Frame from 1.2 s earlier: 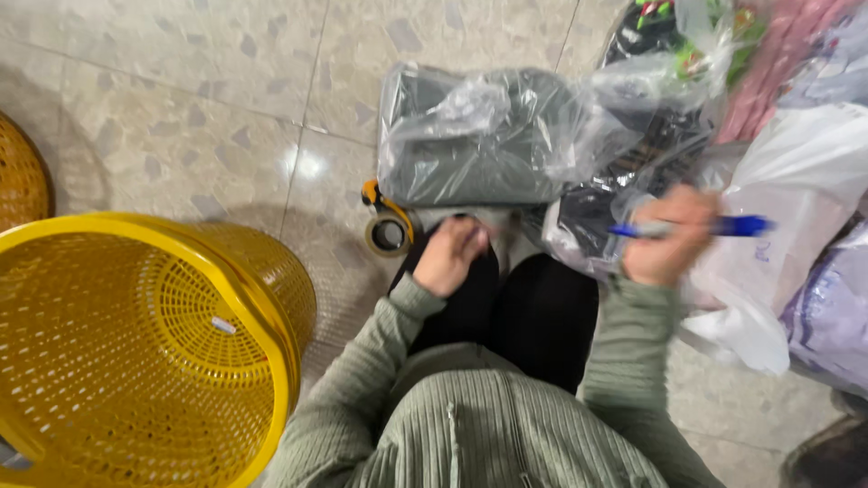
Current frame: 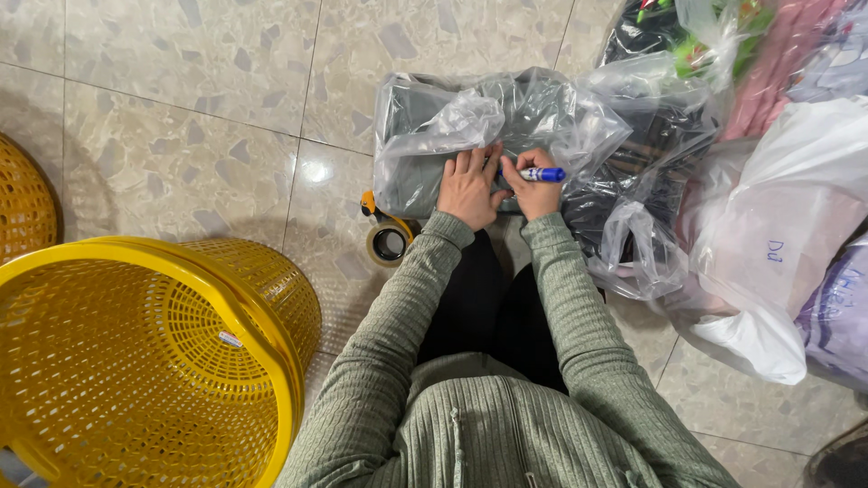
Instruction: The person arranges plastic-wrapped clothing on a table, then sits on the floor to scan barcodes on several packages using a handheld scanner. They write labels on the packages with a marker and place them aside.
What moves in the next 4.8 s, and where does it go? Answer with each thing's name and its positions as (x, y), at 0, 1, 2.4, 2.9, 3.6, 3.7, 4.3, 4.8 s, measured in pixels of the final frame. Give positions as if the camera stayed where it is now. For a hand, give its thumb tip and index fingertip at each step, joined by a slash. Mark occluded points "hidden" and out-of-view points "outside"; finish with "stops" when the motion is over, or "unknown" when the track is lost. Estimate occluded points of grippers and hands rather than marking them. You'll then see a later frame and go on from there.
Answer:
blue and white marker: (538, 175) (538, 179) (549, 177) (563, 175) (556, 178) (557, 176) stops
left hand: (508, 197)/(495, 140) (510, 200)/(499, 145) (507, 200)/(510, 151) stops
right hand: (505, 162)/(520, 170) (512, 166)/(524, 175) (522, 166)/(532, 173) (537, 156)/(547, 165) (532, 163)/(540, 171) (532, 160)/(541, 169) (542, 152)/(549, 163) (537, 153)/(545, 161)

